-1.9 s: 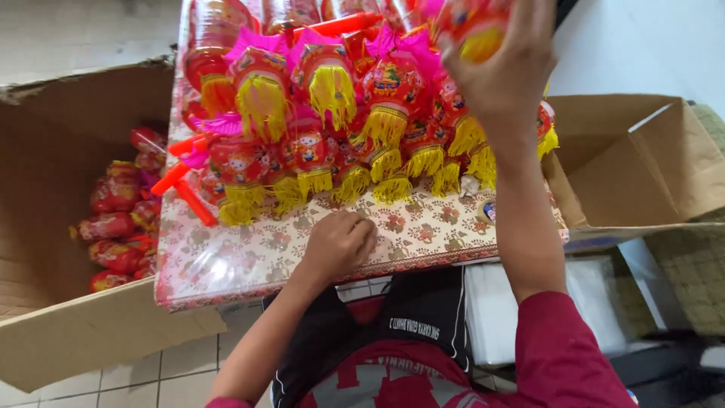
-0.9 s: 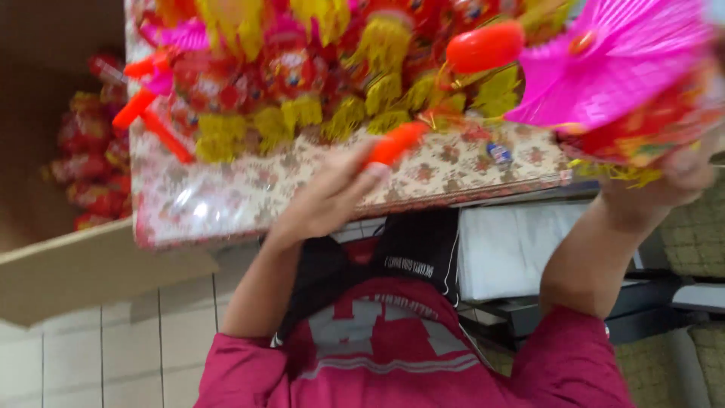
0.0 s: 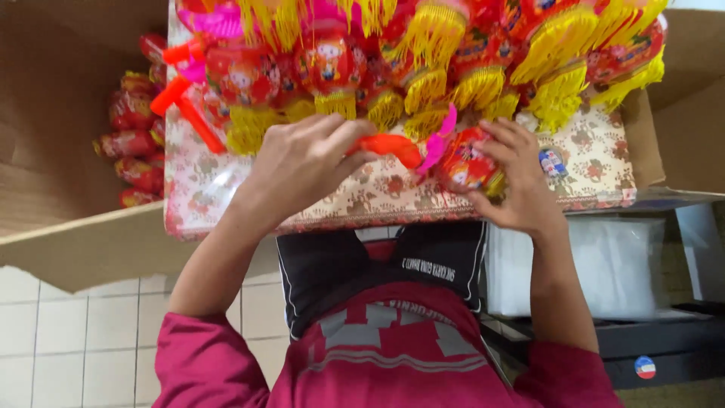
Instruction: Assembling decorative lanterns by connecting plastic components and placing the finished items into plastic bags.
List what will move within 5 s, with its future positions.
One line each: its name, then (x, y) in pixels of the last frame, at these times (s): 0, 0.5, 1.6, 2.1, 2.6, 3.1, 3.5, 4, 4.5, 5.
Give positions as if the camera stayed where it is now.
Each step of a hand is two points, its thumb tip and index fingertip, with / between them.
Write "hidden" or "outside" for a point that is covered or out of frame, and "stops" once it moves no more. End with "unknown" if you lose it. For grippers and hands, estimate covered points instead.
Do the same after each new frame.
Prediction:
red lantern with pink roof and yellow fringe: (467, 161) (446, 174) stops
orange plastic handle tube: (365, 144) (407, 107) (388, 116) (390, 112) (391, 116) (383, 131) (354, 94) (358, 124) (395, 140) (418, 135)
orange plastic handle cap: (394, 145) (432, 116) (434, 129) (432, 126) (423, 129) (413, 128) (421, 122) (399, 185) stops
left hand: (372, 154)/(367, 130) (407, 116)/(407, 95) (386, 133)/(383, 97) (391, 125)/(388, 97) (388, 135)/(387, 103) (383, 139)/(389, 112) (348, 105)/(365, 84) (364, 131)/(372, 103) (396, 148)/(407, 119) (418, 145)/(431, 109)
right hand: (462, 191)/(474, 142) (420, 124)/(424, 92) (425, 128)/(426, 110) (423, 127)/(424, 111) (412, 127)/(411, 104) (414, 112)/(410, 102) (412, 126)/(418, 103) (428, 155)/(421, 138) (529, 164)/(559, 142) (531, 172)/(542, 155)

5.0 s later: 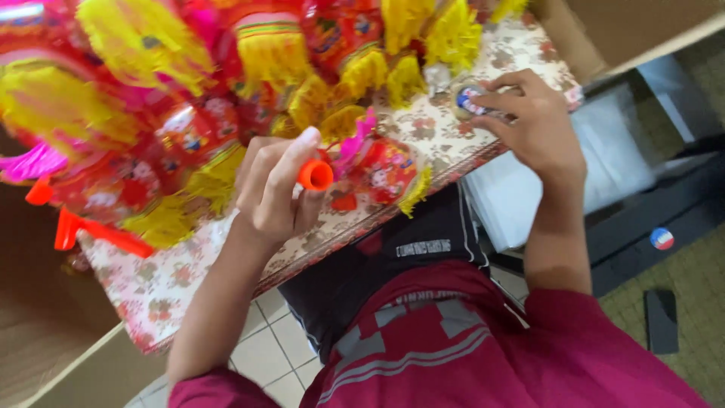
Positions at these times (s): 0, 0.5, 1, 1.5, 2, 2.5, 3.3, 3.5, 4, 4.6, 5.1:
orange plastic handle tube: (315, 175) (312, 154) (290, 158) (281, 180) (304, 184) (262, 172) (318, 168) (313, 164) (288, 158) (176, 187) (204, 177)
blue and white AA battery: (469, 103) (443, 95) (333, 153) (301, 205) hidden hidden hidden hidden hidden hidden hidden
blue and white AA battery: (476, 94) (476, 94) (476, 94) (476, 94) (476, 94) (476, 94) (424, 156) (399, 136) (279, 167) (175, 191) (201, 175)
left hand: (320, 185)/(313, 139) (323, 158)/(306, 124) (314, 159)/(290, 131) (303, 192)/(287, 158) (300, 190)/(328, 186) (222, 199)/(297, 170) (342, 180)/(324, 139) (333, 175)/(315, 134) (313, 167)/(279, 125) (179, 191)/(219, 189) (211, 177)/(245, 157)
right hand: (472, 117)/(474, 95) (457, 98)/(464, 70) (351, 173)/(386, 167) (310, 219)/(322, 222) (339, 217)/(320, 193) (467, 106)/(489, 80) (454, 151)/(463, 130) (415, 125)/(412, 100) (278, 184)/(272, 146) (344, 220)/(319, 221) (336, 204)/(333, 213)

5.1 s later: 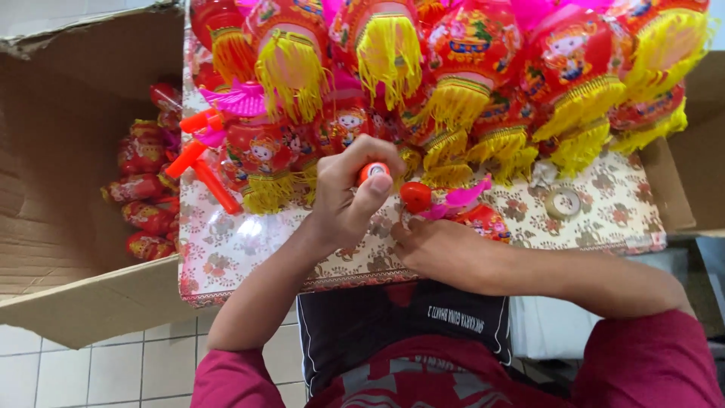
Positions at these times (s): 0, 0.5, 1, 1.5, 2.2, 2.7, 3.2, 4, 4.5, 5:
orange plastic handle tube: (372, 175) (376, 179) (380, 182) (384, 171) (389, 184) (389, 186) (383, 197) (382, 192) (388, 181) (393, 176)
orange plastic handle cap: hidden hidden (433, 163) (425, 163) (413, 174) (407, 180) (411, 189) (422, 185) (424, 177) (428, 170)
blue and white AA battery: (376, 172) (383, 175) (388, 178) (400, 161) hidden hidden hidden hidden hidden hidden
left hand: (387, 177)/(403, 173) (393, 177)/(408, 155) (396, 191)/(399, 161) (395, 192)/(391, 152) (394, 192)/(396, 173) (390, 192)/(395, 178) (381, 190)/(387, 206) (388, 188)/(391, 181) (378, 184)/(375, 172) (386, 183)/(390, 160)
right hand: (413, 243)/(406, 249) (424, 239)/(409, 244) (427, 183)/(431, 134) (432, 173)/(430, 157) (419, 173)/(418, 168) (413, 181)/(406, 181) (414, 197)/(410, 184) (419, 196)/(419, 177) (423, 188)/(426, 167) (430, 181)/(431, 160)

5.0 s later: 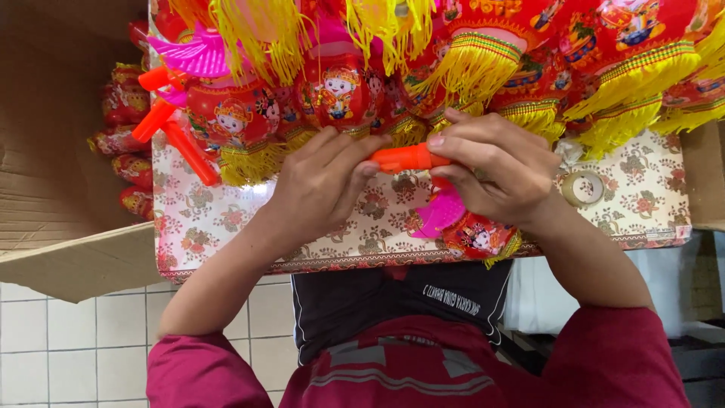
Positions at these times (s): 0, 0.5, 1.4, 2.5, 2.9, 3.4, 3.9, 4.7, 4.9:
orange plastic handle tube: (389, 160) (388, 163) (380, 156) (393, 169) (392, 171) (385, 180) (369, 185) (379, 178) (391, 172)
orange plastic handle cap: (431, 155) (438, 160) (427, 146) (430, 164) (425, 161) (416, 168) (412, 180) (417, 175) (421, 170)
left hand: (379, 168)/(387, 138) (381, 176)/(379, 150) (388, 168)/(379, 123) (394, 180)/(383, 150) (379, 170)/(392, 170) (383, 179)/(381, 190) (400, 191)/(393, 181) (398, 199)/(387, 159) (399, 181)/(391, 157)
right hand: (432, 169)/(435, 142) (437, 172)/(437, 152) (427, 160)/(434, 136) (432, 173)/(433, 159) (424, 171)/(429, 143) (466, 159)/(446, 135) (401, 196)/(406, 162) (408, 196)/(414, 169) (408, 191)/(412, 164)

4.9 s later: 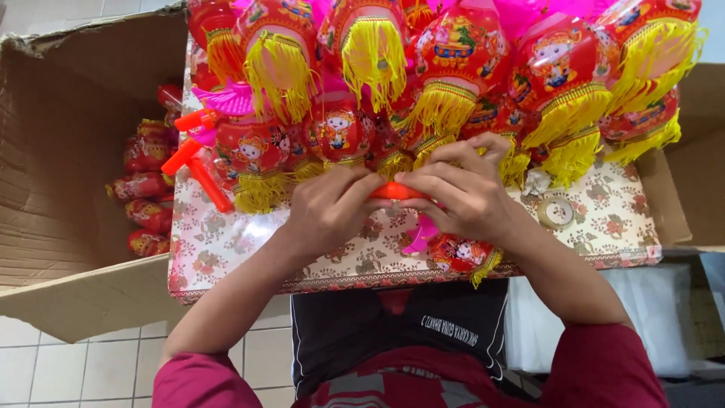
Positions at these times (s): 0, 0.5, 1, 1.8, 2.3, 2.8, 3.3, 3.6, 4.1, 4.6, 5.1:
orange plastic handle tube: (383, 192) (384, 190) (382, 195) (387, 193) (382, 169) (384, 173) (400, 193) (399, 194) (464, 200) (512, 171) (495, 186)
orange plastic handle cap: (408, 190) (403, 188) (398, 193) (399, 191) (411, 166) (422, 175) (433, 183) (440, 187) stops
blue and white AA battery: hidden hidden hidden hidden hidden (397, 172) (411, 192) (513, 176) (559, 209) (553, 204) (553, 204)
left hand: (390, 200)/(383, 181) (396, 202)/(388, 176) (393, 205)/(390, 186) (387, 197)/(391, 183) (402, 187)/(398, 159) (387, 175)/(400, 160) (403, 201)/(406, 185) (399, 201)/(407, 187) (460, 212)/(473, 186) (553, 203)/(547, 217) (502, 201)/(498, 166)
right hand: (396, 205)/(399, 183) (395, 196)/(394, 181) (396, 195)/(390, 194) (395, 205)/(391, 191) (419, 179)/(401, 177) (397, 182)/(398, 174) (411, 197)/(414, 184) (539, 173)/(548, 166) (563, 220)/(563, 216) (560, 234)/(545, 211) (600, 211)/(604, 211)

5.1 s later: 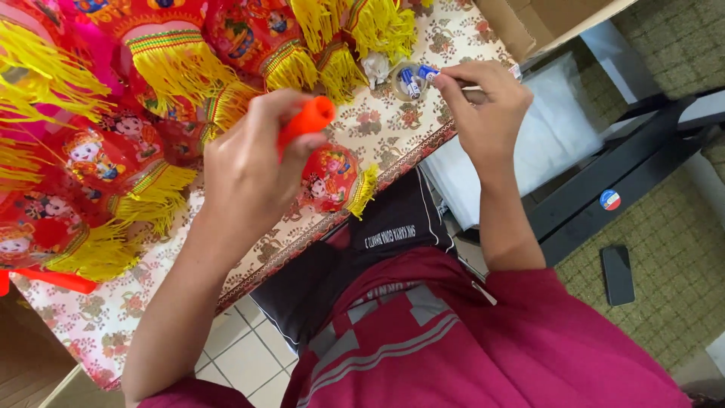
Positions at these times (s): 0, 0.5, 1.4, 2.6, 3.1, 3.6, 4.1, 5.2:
red lantern with pink roof and yellow fringe: (328, 178) (328, 178) (337, 184) (360, 196) (369, 166) (327, 154) (304, 174) (304, 170)
orange plastic handle tube: (306, 120) (174, 214) (247, 213) (235, 227) (198, 246) (167, 249) (202, 238) (247, 255)
orange plastic handle cap: (257, 153) (257, 153) (257, 153) hidden (258, 249) (232, 258) (256, 260) (249, 260)
blue and white AA battery: (429, 75) (419, 82) (403, 94) stops
left hand: (322, 132)/(295, 96) (162, 226)/(196, 194) (275, 228)/(250, 199) (289, 216)/(249, 209) (237, 227)/(209, 228) (208, 229)/(172, 230) (224, 227)/(210, 214) (256, 263)/(234, 245)
right hand: (437, 73)/(442, 70) (413, 86)/(415, 73) (313, 213)/(306, 186) (344, 169)/(296, 161) (358, 141)/(303, 117) (309, 184)/(286, 155) (252, 246)/(247, 249) (254, 253)/(249, 253)

